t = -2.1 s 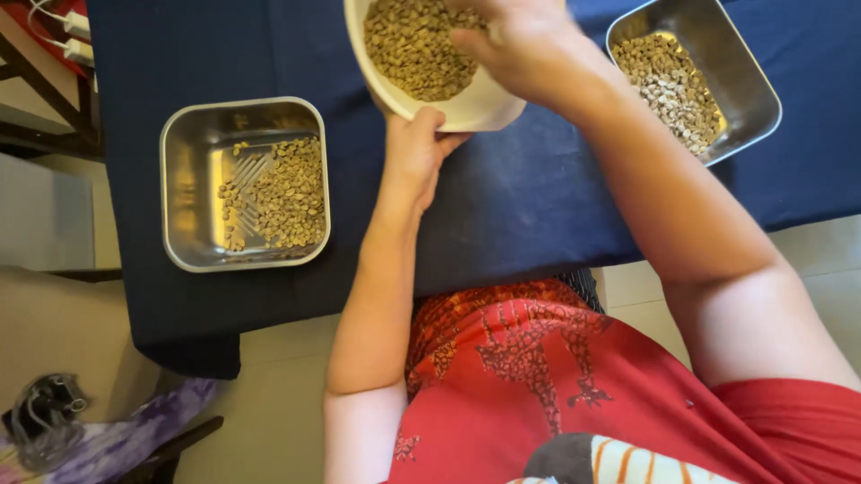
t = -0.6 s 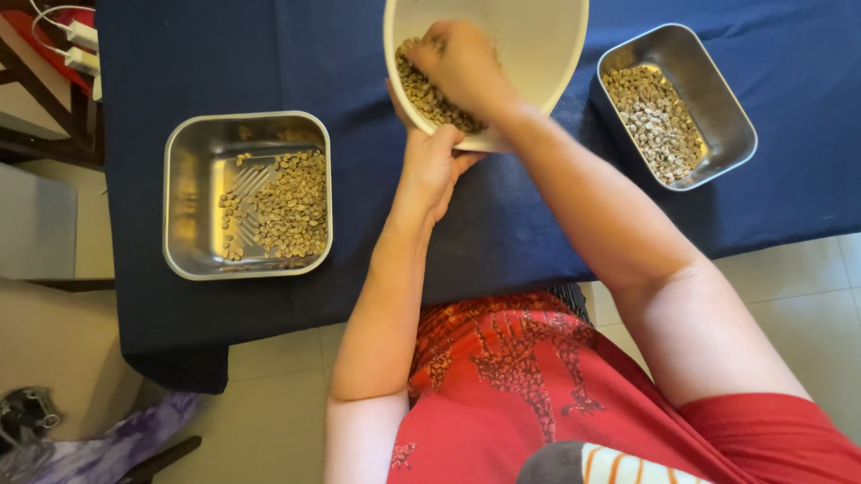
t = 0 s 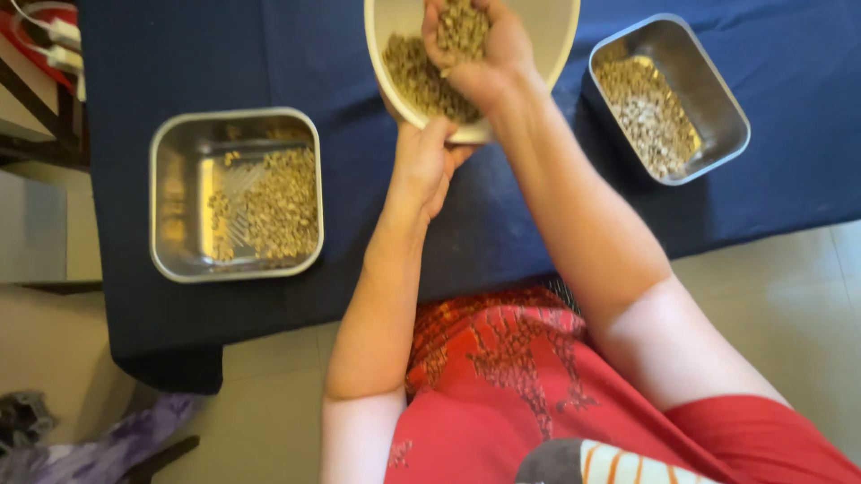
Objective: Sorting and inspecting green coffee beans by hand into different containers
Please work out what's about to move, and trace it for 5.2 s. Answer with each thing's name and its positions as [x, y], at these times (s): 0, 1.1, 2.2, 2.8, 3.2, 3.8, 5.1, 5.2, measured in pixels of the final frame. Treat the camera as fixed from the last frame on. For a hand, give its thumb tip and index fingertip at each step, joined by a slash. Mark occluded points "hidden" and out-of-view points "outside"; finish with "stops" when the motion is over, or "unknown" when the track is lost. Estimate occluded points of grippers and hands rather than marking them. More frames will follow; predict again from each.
white plastic bowl: [471, 48] [418, 32] [416, 41] stops
handful of green coffee beans: [461, 28] hidden hidden [474, 165] [474, 165] [469, 161] [482, 161] [482, 161]
left hand: [455, 130]/[454, 87] [421, 59]/[431, 35] [431, 165]/[420, 132] [426, 135]/[429, 131] [435, 180]/[440, 143] [443, 163]/[442, 158] [457, 153]/[467, 145] [463, 158]/[470, 153]
right hand: outside outside [443, 169]/[456, 155] [500, 143]/[492, 134] [507, 178]/[507, 161] [490, 186]/[494, 180] [506, 183]/[503, 181] [502, 182]/[503, 179]

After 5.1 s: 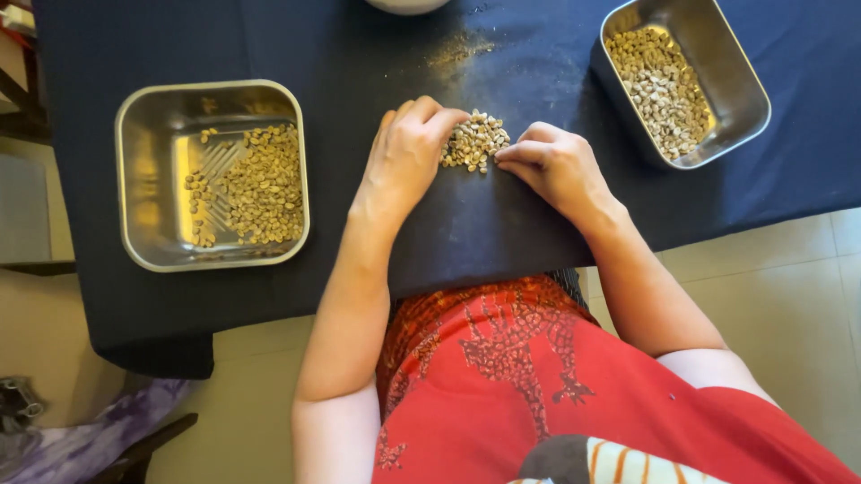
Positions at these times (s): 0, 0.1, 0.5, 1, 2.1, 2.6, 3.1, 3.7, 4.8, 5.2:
left hand: [452, 132]/[463, 123] [458, 137]/[466, 132] [467, 168]/[466, 156] [465, 144]/[462, 143] [470, 179]/[461, 170] [472, 169]/[463, 165] [469, 154]/[462, 154] [463, 143]/[457, 144] [471, 147]/[465, 147] [476, 149]/[465, 149]
right hand: [503, 165]/[500, 162] [499, 163]/[501, 160] [495, 156]/[504, 157] [623, 84]/[613, 90] [484, 162]/[489, 158] [487, 158]/[493, 156] [497, 155]/[501, 153] [492, 160]/[495, 156] [499, 150]/[504, 146] [500, 150]/[507, 148]

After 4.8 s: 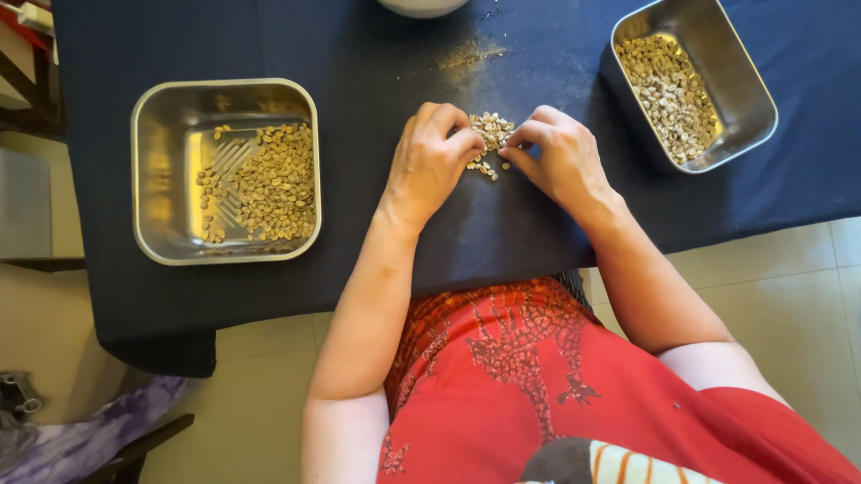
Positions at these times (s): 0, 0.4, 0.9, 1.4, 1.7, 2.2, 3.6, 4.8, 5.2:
left hand: [480, 146]/[474, 146] [484, 148]/[474, 148] [484, 139]/[475, 146] [465, 133]/[460, 138] [458, 127]/[455, 136] [463, 155]/[452, 145] [438, 104]/[433, 104] [494, 144]/[486, 141] [494, 147]/[483, 144]
right hand: [506, 150]/[512, 146] [508, 150]/[515, 147] [630, 75]/[622, 77] [491, 157]/[495, 150] [483, 154]/[488, 150] [579, 90]/[573, 99] [496, 126]/[498, 126] [506, 136]/[500, 136] [491, 148]/[492, 139]

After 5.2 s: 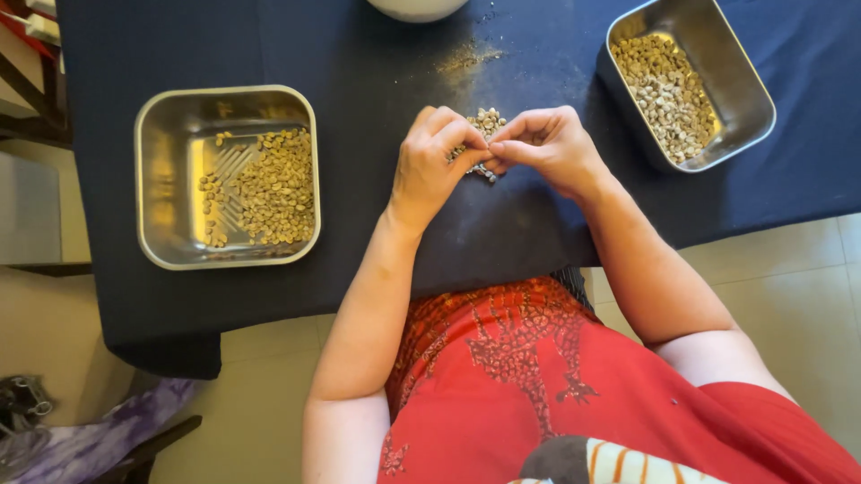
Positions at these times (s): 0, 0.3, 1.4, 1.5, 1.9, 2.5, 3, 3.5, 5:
rectangular steel container: [690, 82] [690, 82] [662, 130] [637, 171] [508, 251] stops
left hand: [493, 151]/[482, 148] [477, 165]/[461, 153] [461, 129]/[455, 130] [471, 140]/[464, 141] [490, 227]/[474, 221] [445, 145]/[445, 133] [430, 131]/[433, 118] [450, 152]/[447, 142] [471, 149]/[465, 144]
right hand: [490, 152]/[491, 143] [549, 116]/[547, 109] [662, 202]/[676, 194] [656, 239]/[660, 231] [550, 302]/[551, 300] [538, 311]/[553, 308] [533, 307]/[557, 303] [556, 288]/[552, 256] [529, 148]/[525, 136]

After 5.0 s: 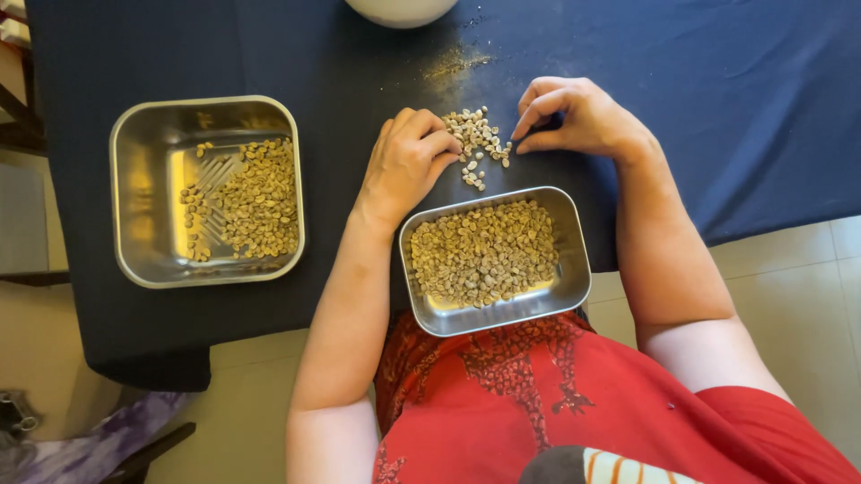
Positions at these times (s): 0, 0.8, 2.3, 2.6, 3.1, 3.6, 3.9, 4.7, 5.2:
left hand: [459, 154]/[453, 151] [462, 150]/[469, 143] [415, 147]/[413, 135] [437, 172]/[429, 158] [435, 160]/[421, 153] [476, 196]/[466, 196] [454, 151]/[452, 150] [428, 139]/[426, 135] [425, 137]/[425, 134]
right hand: [518, 153]/[515, 141] [501, 129]/[501, 124] [505, 151]/[516, 147] [493, 164]/[488, 157] [504, 112]/[500, 106] [474, 184]/[478, 176] [474, 185]/[478, 175] [491, 151]/[496, 144] [502, 116]/[493, 109]

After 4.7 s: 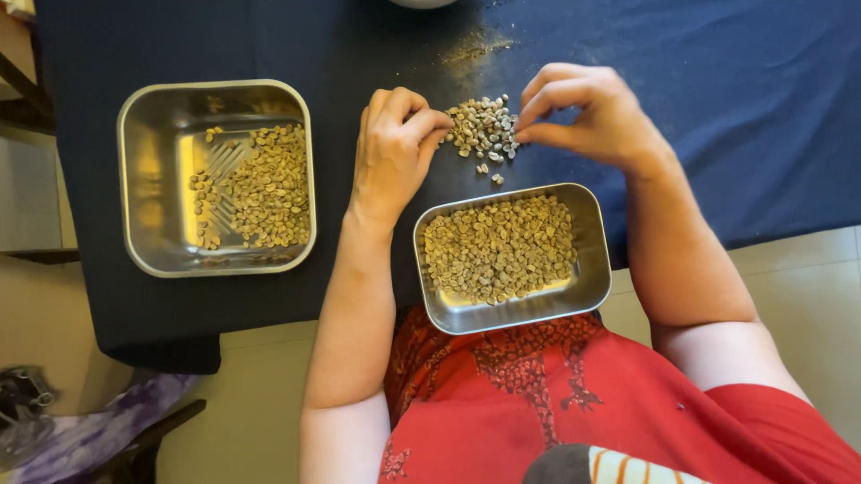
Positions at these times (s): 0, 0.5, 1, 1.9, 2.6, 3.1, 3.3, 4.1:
left hand: [446, 127]/[444, 124] [443, 125]/[443, 123] [440, 122]/[444, 115] [439, 124]/[444, 120] [435, 124]/[440, 121] [435, 124]/[436, 118] [438, 125]/[438, 119] [447, 146]/[438, 141]
right hand: [512, 142]/[519, 135] [525, 105]/[515, 97] [535, 120]/[530, 112] [548, 174]/[546, 173] [529, 140]/[535, 134] [520, 113]/[520, 104] [518, 118]/[519, 116] [527, 139]/[522, 131]

